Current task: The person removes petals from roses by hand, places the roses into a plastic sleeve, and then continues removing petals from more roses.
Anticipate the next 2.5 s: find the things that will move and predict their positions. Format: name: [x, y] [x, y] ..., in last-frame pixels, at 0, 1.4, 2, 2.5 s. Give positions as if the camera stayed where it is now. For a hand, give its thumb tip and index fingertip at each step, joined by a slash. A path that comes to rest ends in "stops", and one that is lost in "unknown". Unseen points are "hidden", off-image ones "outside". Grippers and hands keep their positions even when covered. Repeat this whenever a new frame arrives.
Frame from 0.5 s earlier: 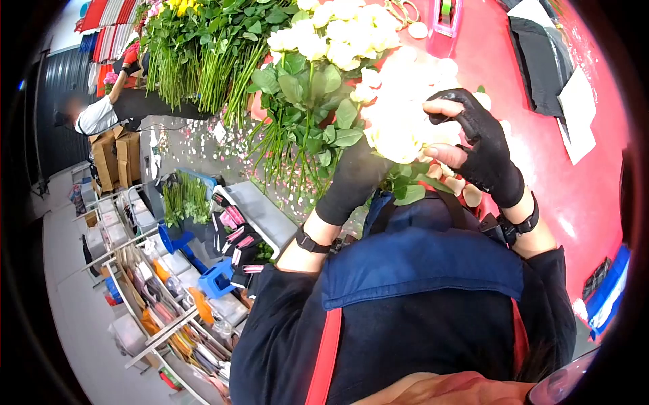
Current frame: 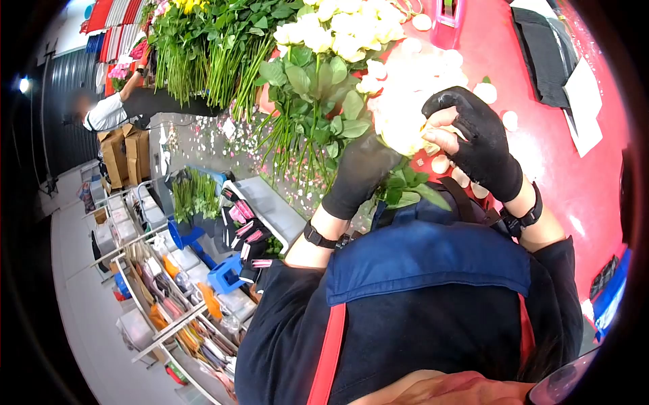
cream rose with leafy stem: [403, 130] [285, 28] [290, 34] [290, 34]
cream rose with leafy stem: [369, 85] [369, 85] [375, 83] [400, 138]
left hand: [398, 148]/[402, 135] [298, 53]/[278, 46] [380, 108]/[370, 104] [399, 159]/[402, 138]
right hand: [430, 137]/[433, 128] [353, 110]/[372, 124] [388, 146]/[387, 145] [410, 159]/[404, 142]

